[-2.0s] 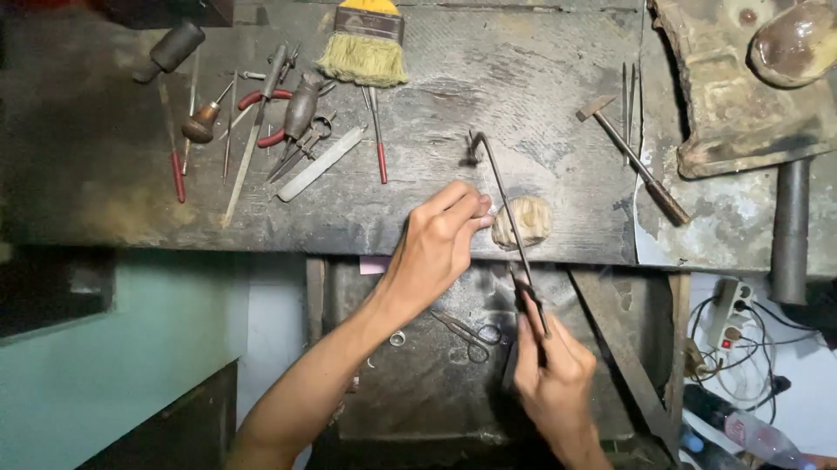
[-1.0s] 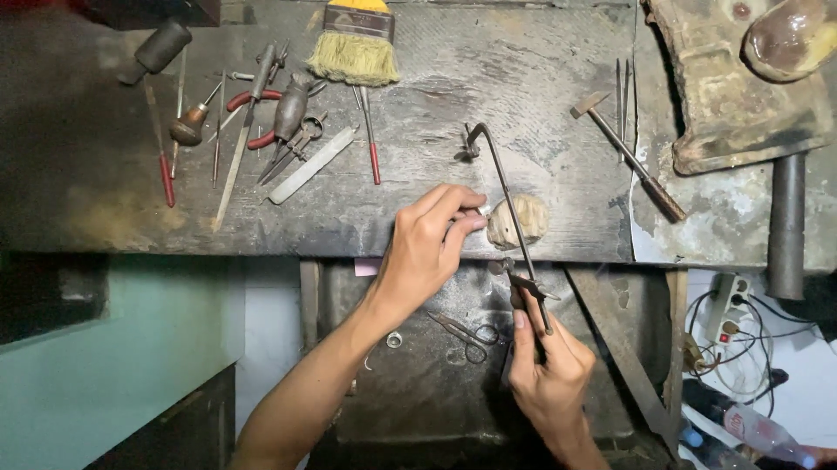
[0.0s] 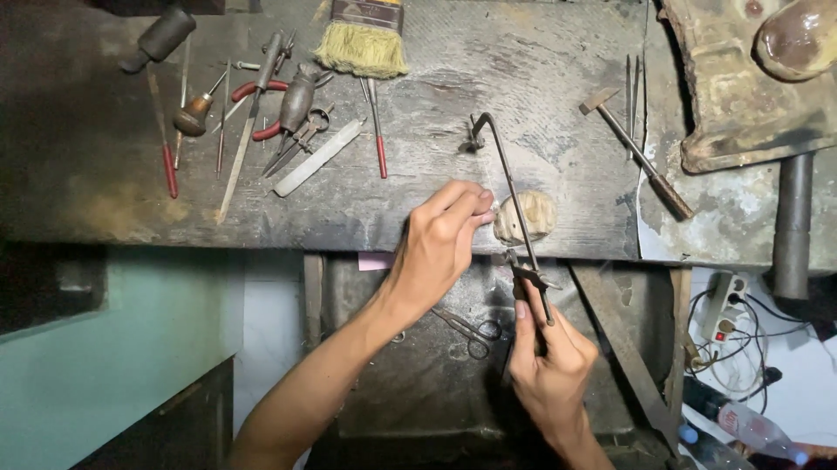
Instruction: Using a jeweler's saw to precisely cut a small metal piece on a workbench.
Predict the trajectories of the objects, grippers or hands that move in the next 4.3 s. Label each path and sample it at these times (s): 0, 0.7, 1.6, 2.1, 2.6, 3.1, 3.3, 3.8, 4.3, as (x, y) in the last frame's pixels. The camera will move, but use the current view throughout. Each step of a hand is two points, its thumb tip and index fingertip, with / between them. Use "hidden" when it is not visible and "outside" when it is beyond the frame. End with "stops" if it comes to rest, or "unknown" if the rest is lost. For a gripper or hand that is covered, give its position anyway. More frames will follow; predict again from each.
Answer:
jeweler's saw: (523, 223) (531, 249) (523, 241) (542, 239) (530, 226) (523, 220) (523, 237) (521, 214) (526, 243)
right hand: (522, 308)/(527, 280) (543, 340)/(542, 307) (532, 328)/(531, 295) (546, 335)/(548, 305) (527, 316)/(537, 290) (519, 309)/(526, 285) (527, 323)/(527, 293) (521, 303)/(528, 275) (526, 331)/(531, 300)

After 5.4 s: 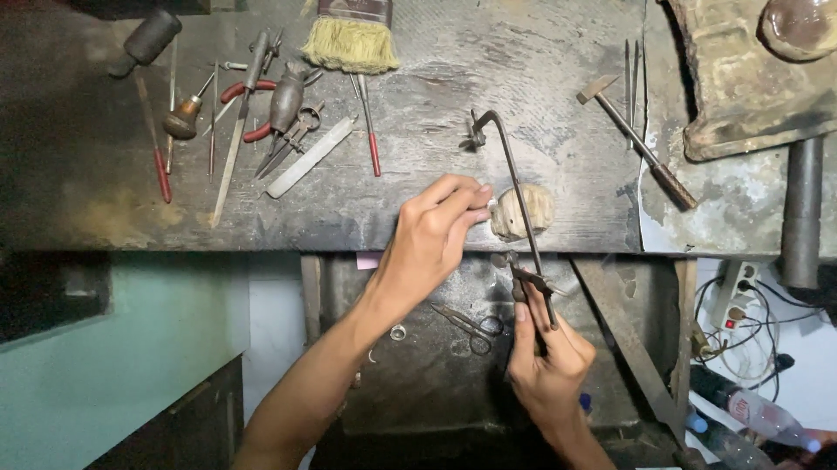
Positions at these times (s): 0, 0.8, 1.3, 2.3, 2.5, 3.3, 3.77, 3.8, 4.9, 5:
jeweler's saw: (526, 219) (536, 219) (540, 251) (530, 260) (524, 214) (528, 260) (542, 244) (540, 241) (538, 252) (525, 218)
left hand: (481, 208)/(485, 203) (485, 218)/(491, 210) (487, 217)/(489, 219) (476, 219)/(488, 222) (483, 217)/(486, 224) stops
right hand: (522, 309)/(528, 286) (514, 313)/(523, 288) (514, 341)/(522, 317) (521, 356)/(529, 329) (512, 308)/(518, 278) (519, 350)/(528, 324) (523, 338)/(530, 312) (523, 335)/(530, 309) (527, 343)/(534, 316) (518, 310)/(523, 283)

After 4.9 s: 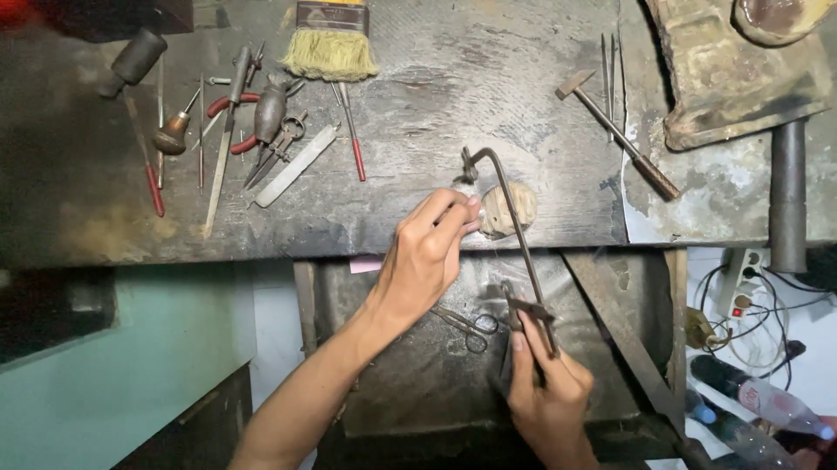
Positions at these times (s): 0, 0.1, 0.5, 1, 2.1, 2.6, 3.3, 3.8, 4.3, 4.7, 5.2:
jeweler's saw: (524, 248) (510, 215) (518, 218) (523, 260) (517, 234) (523, 226) (513, 226) (507, 222) (504, 222) (512, 244) (505, 221)
left hand: (466, 215)/(469, 221) (469, 215)/(467, 227) (467, 214)/(468, 228) (463, 214)/(466, 228) (466, 213)/(467, 227) (475, 218)/(475, 212) (470, 213)/(470, 203) (465, 211)/(468, 204) (470, 215)/(467, 208) (471, 212)/(464, 215) (468, 208)/(462, 216)
right hand: (517, 339)/(523, 312) (507, 307)/(510, 279) (508, 310)/(512, 279) (512, 342)/(516, 316) (505, 317)/(511, 290) (515, 317)/(518, 292) (510, 312)/(514, 287) (507, 308)/(511, 281) (503, 308)/(506, 284) (515, 332)/(519, 304) (511, 312)/(514, 282)

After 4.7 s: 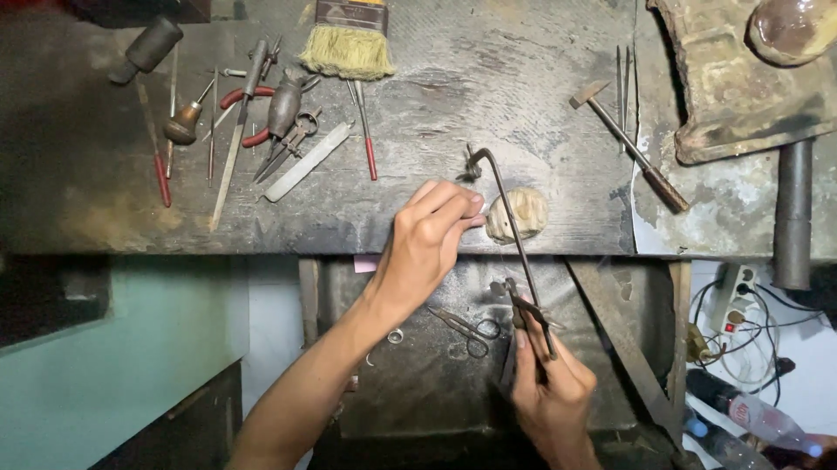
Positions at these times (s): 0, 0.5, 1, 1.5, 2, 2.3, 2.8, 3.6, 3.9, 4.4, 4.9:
jeweler's saw: (521, 249) (515, 225) (506, 204) (514, 230) (508, 205) (512, 218) (508, 208) (510, 227) (504, 202) (514, 244) (519, 238)
left hand: (482, 215)/(475, 218) (479, 211)/(474, 218) (478, 211)/(473, 218) (476, 208)/(473, 216) stops
right hand: (521, 337)/(526, 308) (518, 317)/(522, 287) (510, 300)/(512, 269) (518, 322)/(523, 292) (509, 298)/(515, 267) (514, 312)/(521, 282) (510, 305)/(517, 274) (515, 323)/(519, 293) (511, 299)/(516, 265) (521, 344)/(525, 311) (525, 336)/(525, 310)

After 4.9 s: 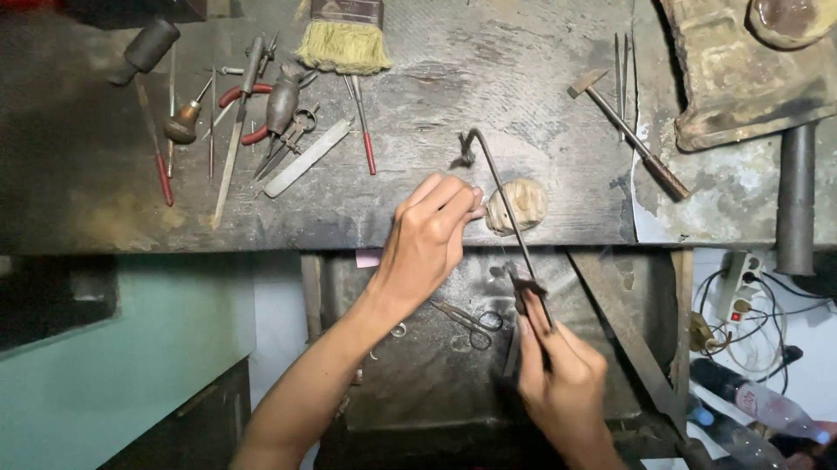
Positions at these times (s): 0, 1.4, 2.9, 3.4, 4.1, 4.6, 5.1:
jeweler's saw: (517, 230) (515, 241) (571, 212) (594, 221) (598, 220) (610, 218) (554, 233)
white wax stick: (307, 158) (307, 158) (307, 158) (307, 158) (307, 158) (307, 158) (352, 180)
left hand: (468, 199)/(470, 211) (462, 200)/(469, 212) (481, 207)/(470, 207) (478, 204)/(484, 180) (480, 229)/(477, 211) (434, 236)/(428, 216) (362, 185)/(353, 153)
right hand: (524, 327)/(524, 301) (526, 340)/(529, 309) (547, 317)/(557, 291) (558, 302)/(567, 287) (560, 304)/(575, 281) (550, 311)/(562, 292) (522, 325)/(538, 303)

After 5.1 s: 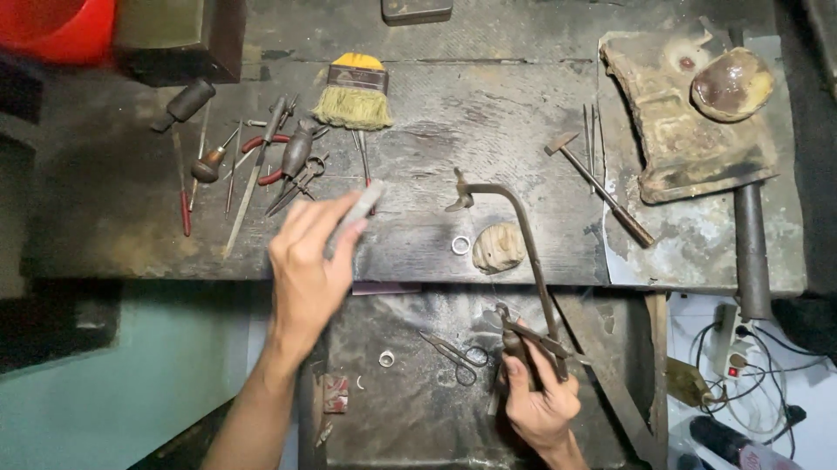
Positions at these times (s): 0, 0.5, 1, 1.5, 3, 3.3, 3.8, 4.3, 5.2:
jeweler's saw: (536, 272) (477, 286) (582, 266) (606, 269) (564, 259) (560, 257) (540, 262) (515, 260) (508, 255)
small silver ring: (460, 244) (460, 244) (460, 244) (475, 235) (474, 232) (473, 231) (476, 238) (478, 244) (479, 247)
white wax stick: (354, 217) (415, 296) (342, 219) stops
left hand: (363, 221)/(356, 193) (423, 291)/(436, 261) (456, 260)/(470, 229) (468, 231)/(481, 226) (483, 237)/(479, 221) (481, 237)/(477, 219) (473, 244)/(479, 225) (479, 252)/(478, 233) (474, 249)/(476, 244)
right hand: (507, 359)/(522, 338) (486, 366)/(493, 339) (531, 356)/(540, 332) (549, 360)/(564, 329) (524, 359)/(547, 323) (520, 356)/(545, 318) (511, 357)/(538, 329) (505, 344)/(513, 320) (504, 342)/(509, 314)

